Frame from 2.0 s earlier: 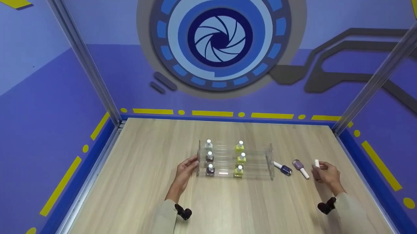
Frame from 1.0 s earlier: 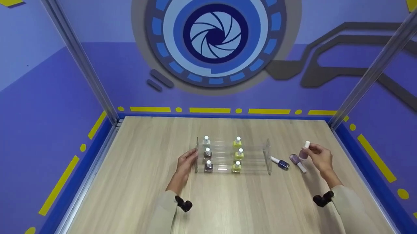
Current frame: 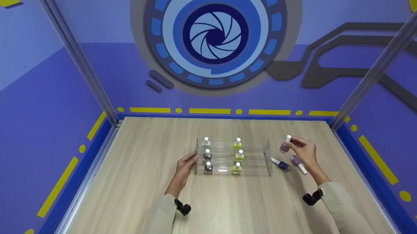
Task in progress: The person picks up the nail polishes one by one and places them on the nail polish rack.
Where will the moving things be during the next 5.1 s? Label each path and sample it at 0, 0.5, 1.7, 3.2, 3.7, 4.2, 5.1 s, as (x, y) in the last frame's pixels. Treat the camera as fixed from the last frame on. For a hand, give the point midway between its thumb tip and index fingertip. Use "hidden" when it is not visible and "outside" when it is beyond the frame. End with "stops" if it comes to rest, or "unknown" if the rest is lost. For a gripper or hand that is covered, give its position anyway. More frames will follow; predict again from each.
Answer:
mauve nail polish with white cap: (285, 145) (274, 142) (260, 142) stops
right hand: (288, 143) (276, 139) (263, 140) (295, 149) (303, 168) (307, 165) (299, 160)

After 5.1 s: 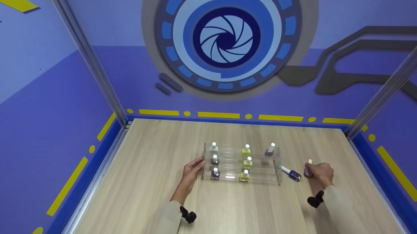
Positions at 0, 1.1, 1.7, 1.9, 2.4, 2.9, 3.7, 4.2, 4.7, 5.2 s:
purple nail polish with white cap: (308, 170) (316, 172) (314, 172) (314, 171) (310, 170) (299, 167) (282, 160) (274, 160) stops
right hand: (311, 170) (318, 170) (317, 170) (316, 169) (314, 168) (302, 165) (286, 160) (278, 161) (273, 163) (273, 163)

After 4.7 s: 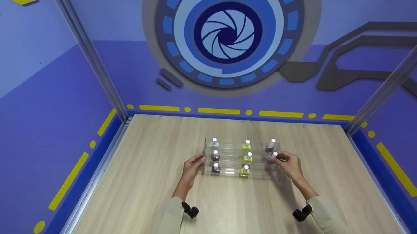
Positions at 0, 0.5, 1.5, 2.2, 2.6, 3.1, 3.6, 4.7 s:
right hand: (274, 158) (274, 159) (296, 161) (287, 166) (288, 166) (293, 166) (296, 166) (299, 167)

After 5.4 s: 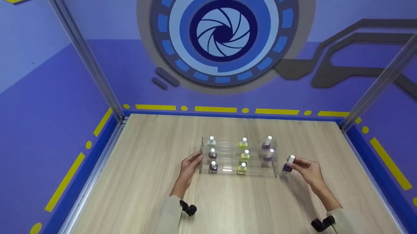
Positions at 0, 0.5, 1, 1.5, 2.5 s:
dark blue nail polish with white cap: (288, 165) (283, 164) (278, 165) (274, 167) (271, 168)
right hand: (292, 163) (285, 163) (280, 164) (277, 167) (273, 168)

